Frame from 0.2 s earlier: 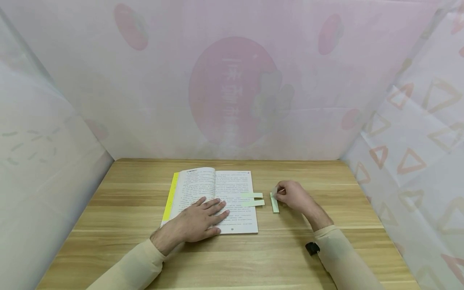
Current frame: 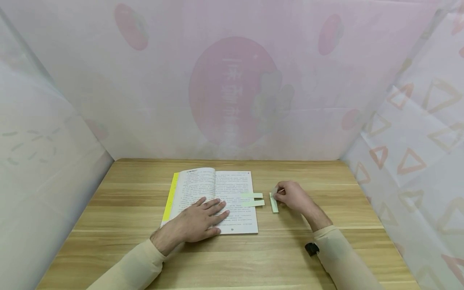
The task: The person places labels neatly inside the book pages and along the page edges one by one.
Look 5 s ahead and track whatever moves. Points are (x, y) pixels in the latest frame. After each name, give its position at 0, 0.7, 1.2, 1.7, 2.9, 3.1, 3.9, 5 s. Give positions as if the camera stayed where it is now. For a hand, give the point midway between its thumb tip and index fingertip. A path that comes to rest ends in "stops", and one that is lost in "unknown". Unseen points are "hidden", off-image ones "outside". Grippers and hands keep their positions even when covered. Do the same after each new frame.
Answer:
pale green sticky label: (277, 190) (275, 189) (272, 189) (270, 192) (259, 200) (258, 202) (254, 210) (249, 217)
right hand: (267, 197) (267, 192) (265, 193) (261, 195) (251, 203) (250, 205) (246, 210) (243, 217)

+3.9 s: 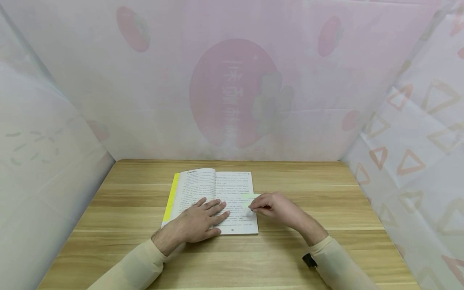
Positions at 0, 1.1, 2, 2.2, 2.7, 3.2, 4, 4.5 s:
pale green sticky label: (254, 210) (250, 217) (249, 225) stops
right hand: (246, 210) (243, 218) (242, 225) stops

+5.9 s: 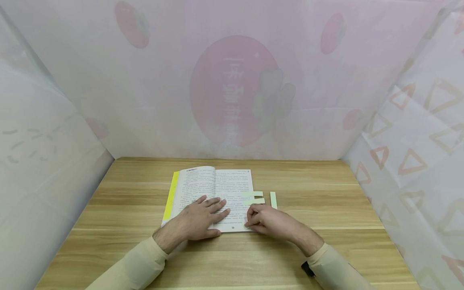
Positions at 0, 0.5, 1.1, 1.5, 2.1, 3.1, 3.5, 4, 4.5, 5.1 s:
pale green sticky label: (249, 226) (248, 226) (248, 226) (249, 227) (256, 229) (253, 207) stops
right hand: (242, 227) (242, 228) (240, 227) (241, 230) (250, 219) (257, 207) (256, 205) (251, 203) (253, 193) (248, 179)

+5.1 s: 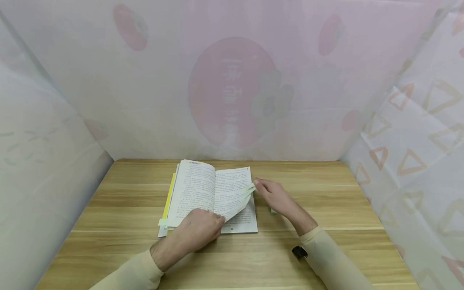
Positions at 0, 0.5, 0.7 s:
right hand: (248, 179) (239, 174) (235, 174)

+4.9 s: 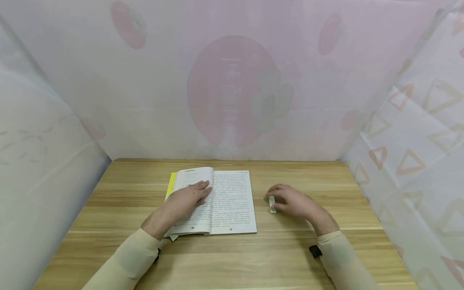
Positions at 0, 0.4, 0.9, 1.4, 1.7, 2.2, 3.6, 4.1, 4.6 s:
pale green sticky label pad: hidden (273, 205) (270, 205) (270, 205) (269, 205) (269, 205) (266, 209) stops

